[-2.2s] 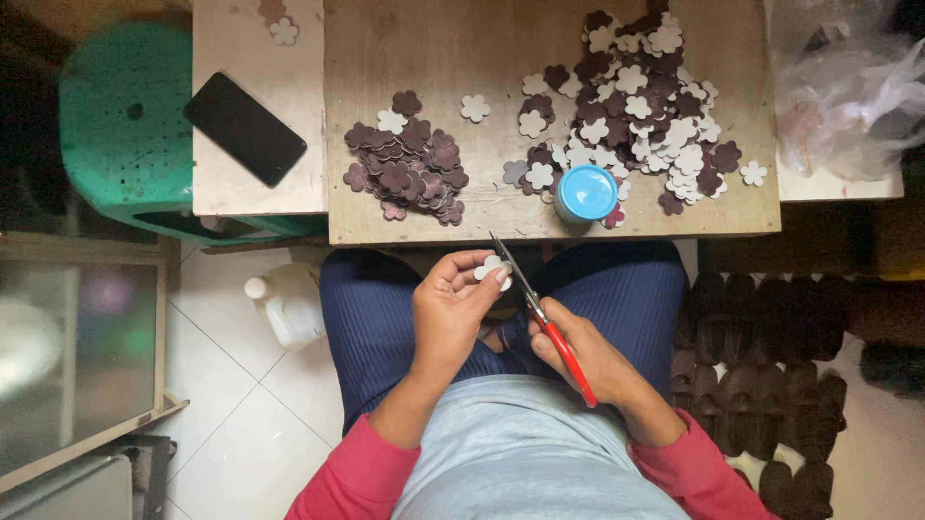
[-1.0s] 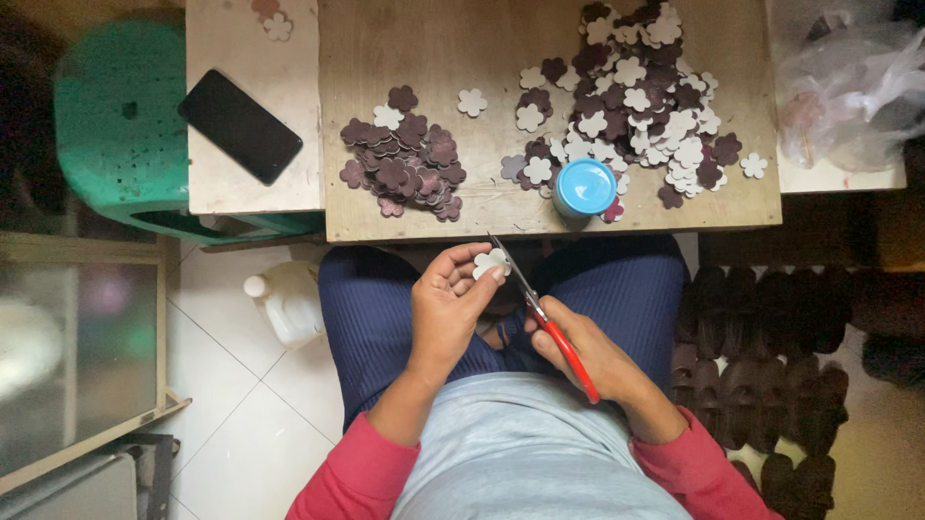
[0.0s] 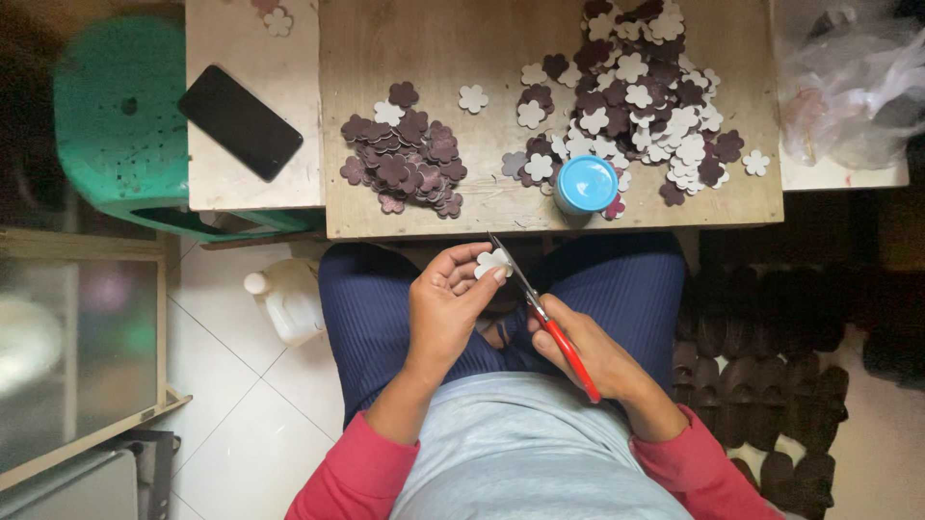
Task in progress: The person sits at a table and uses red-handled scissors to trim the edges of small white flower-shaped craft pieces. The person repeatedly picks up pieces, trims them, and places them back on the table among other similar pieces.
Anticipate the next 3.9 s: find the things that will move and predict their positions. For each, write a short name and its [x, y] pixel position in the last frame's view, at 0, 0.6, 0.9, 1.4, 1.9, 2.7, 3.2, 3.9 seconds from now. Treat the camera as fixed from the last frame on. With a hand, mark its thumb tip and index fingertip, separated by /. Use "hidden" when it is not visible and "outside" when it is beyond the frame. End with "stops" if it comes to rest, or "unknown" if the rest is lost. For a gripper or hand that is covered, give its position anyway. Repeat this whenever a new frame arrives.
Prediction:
white flower-shaped piece: [493, 266] [492, 265] [491, 262] [488, 261] [489, 259] [498, 265] [511, 273] [515, 277]
left hand: [499, 274]/[489, 246] [495, 273]/[485, 245] [489, 269]/[479, 243] [482, 265]/[468, 237] [483, 263]/[470, 238] [491, 268]/[477, 245] [511, 278]/[507, 270] [512, 281]/[508, 282]

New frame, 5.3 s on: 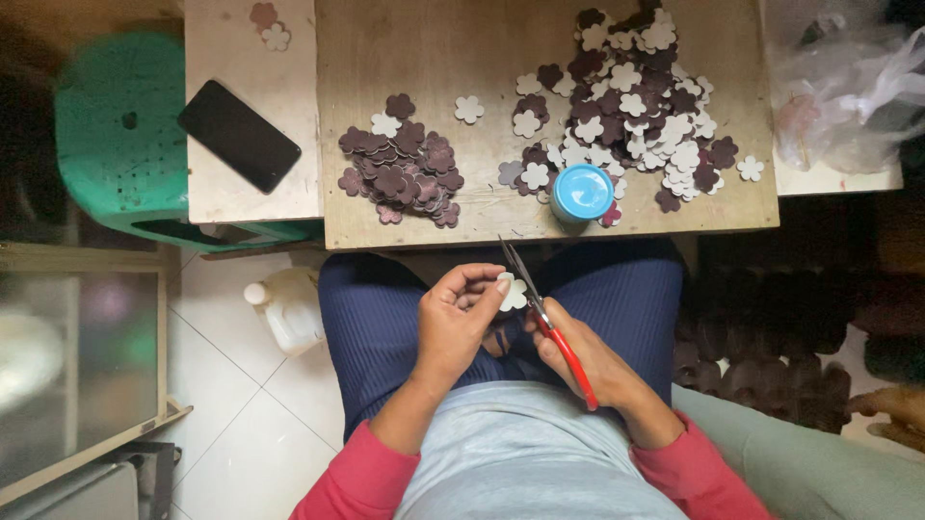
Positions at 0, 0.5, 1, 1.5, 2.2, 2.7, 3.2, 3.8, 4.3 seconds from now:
white flower-shaped piece: [510, 292] [504, 294] [506, 294] [505, 295] [495, 287] [487, 279] stops
left hand: [504, 285]/[501, 271] [502, 285]/[501, 271] [503, 285]/[501, 273] [501, 284]/[499, 273] [490, 277]/[487, 265] [483, 273]/[477, 257] [482, 274]/[475, 260] [481, 272]/[467, 252] [481, 273]/[468, 252]
right hand: [534, 342]/[530, 326] [529, 347]/[530, 332] [529, 347]/[532, 331] [530, 347]/[537, 337] [533, 344]/[551, 336] [528, 349]/[559, 315] [521, 341]/[565, 314] stops

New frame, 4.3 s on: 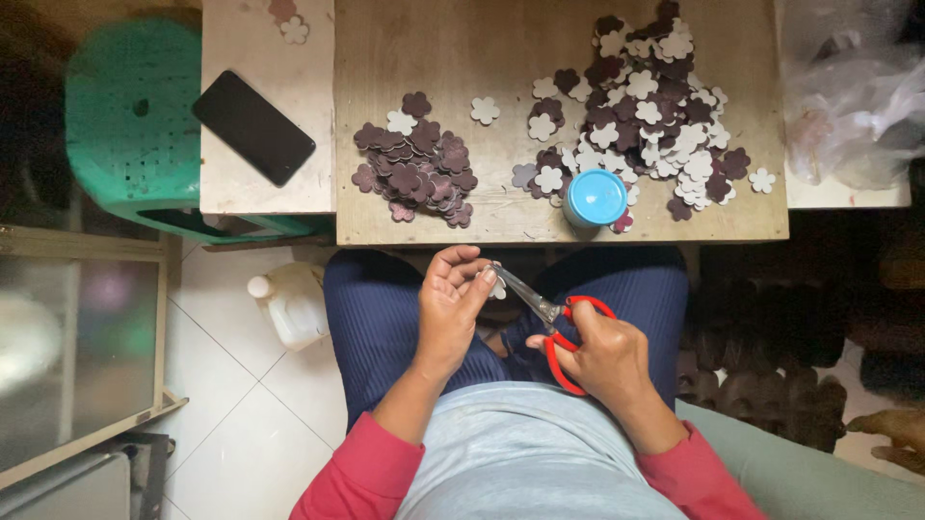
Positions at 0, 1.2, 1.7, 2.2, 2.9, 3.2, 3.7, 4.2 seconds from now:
left hand: [489, 274]/[476, 253] [499, 283]/[492, 261] [499, 286]/[490, 264] [501, 286]/[493, 265] [499, 288]/[486, 253] [496, 292]/[484, 250] [493, 301]/[480, 247] [489, 278]/[484, 261]
right hand: [530, 343]/[575, 322] [526, 355]/[544, 324] [521, 345]/[563, 309] [523, 347]/[565, 309] [526, 350]/[571, 321] [529, 355]/[573, 322] [537, 361]/[577, 323] [544, 348]/[541, 341]

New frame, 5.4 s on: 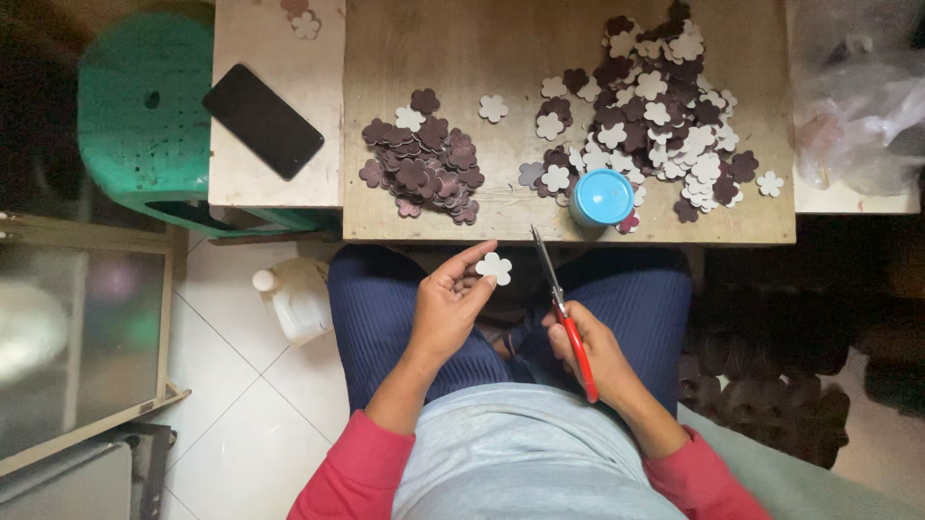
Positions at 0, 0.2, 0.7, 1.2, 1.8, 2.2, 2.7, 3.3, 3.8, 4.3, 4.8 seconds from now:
red-handled scissors: [562, 309] [570, 297] [591, 252] [571, 283] [545, 324] [545, 324] [546, 317] [546, 317] [545, 321] [555, 309] [544, 319]
white flower-shaped piece: [493, 269] [502, 273] [522, 286] [511, 281] [497, 272] [497, 275] [493, 277] [492, 275] [494, 263] [490, 264] [485, 264]
left hand: [495, 281]/[493, 244] [502, 285]/[498, 249] [477, 270]/[502, 261] [509, 286]/[502, 268] [500, 270]/[496, 249] [493, 268]/[490, 259] [489, 270]/[486, 260] [490, 268]/[485, 259] [493, 268]/[486, 249] [484, 261]/[477, 253] [484, 262]/[475, 250]
right hand: [550, 327]/[546, 326] [543, 320]/[553, 309] [541, 291]/[560, 270] [542, 305]/[546, 301] [538, 346]/[528, 341] [528, 353]/[558, 338] [521, 346]/[565, 325] [526, 340]/[567, 323] [531, 338]/[559, 341] [544, 323]/[549, 336] [532, 333]/[544, 343]

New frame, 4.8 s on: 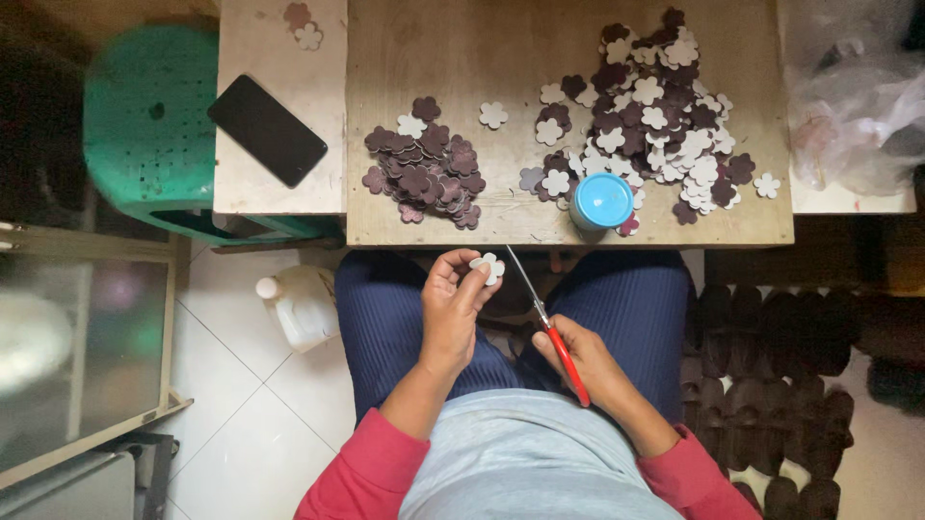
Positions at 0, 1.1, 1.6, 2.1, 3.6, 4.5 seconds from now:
left hand: [486, 266]/[477, 255] [489, 275]/[475, 240] [487, 280]/[473, 238] [484, 283]/[467, 234] [475, 273]/[471, 253] [482, 281]/[480, 256]
right hand: [535, 336]/[546, 347] [534, 349]/[572, 331] [533, 352]/[566, 328] [533, 355]/[573, 343] [528, 350]/[564, 337] [528, 354]/[554, 319]

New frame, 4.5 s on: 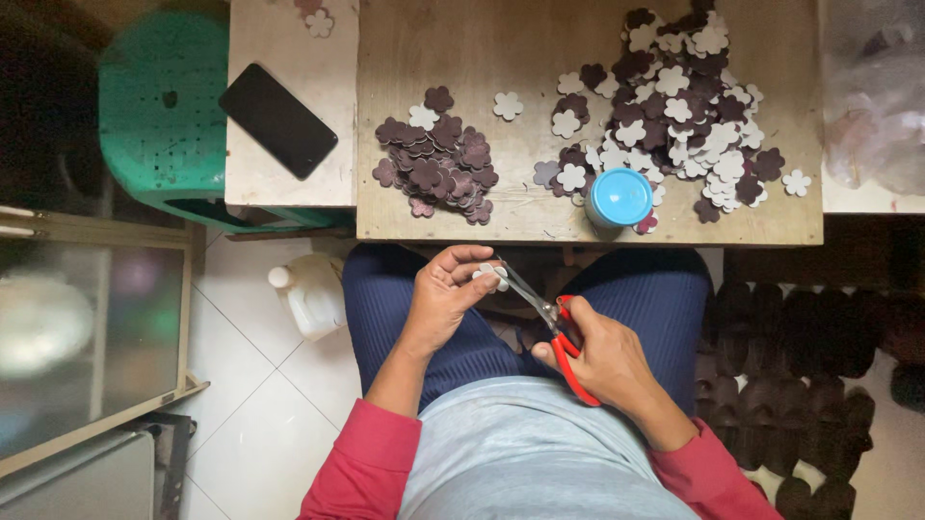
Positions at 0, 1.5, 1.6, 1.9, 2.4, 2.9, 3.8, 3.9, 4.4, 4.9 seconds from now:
left hand: [493, 276]/[491, 250] [490, 283]/[488, 256] [491, 283]/[489, 256] [501, 274]/[487, 244] [499, 273]/[483, 241] [513, 287]/[495, 243] [513, 288]/[497, 244] [512, 287]/[495, 243] [503, 288]/[488, 241] [489, 270]/[475, 239]
right hand: [538, 350]/[566, 316] [535, 352]/[575, 337] [536, 352]/[576, 339] [535, 344]/[567, 338] [534, 342]/[571, 318] [528, 344]/[567, 311] [529, 344]/[571, 311] [528, 344]/[570, 310] [530, 347]/[572, 311] [542, 331]/[569, 316]

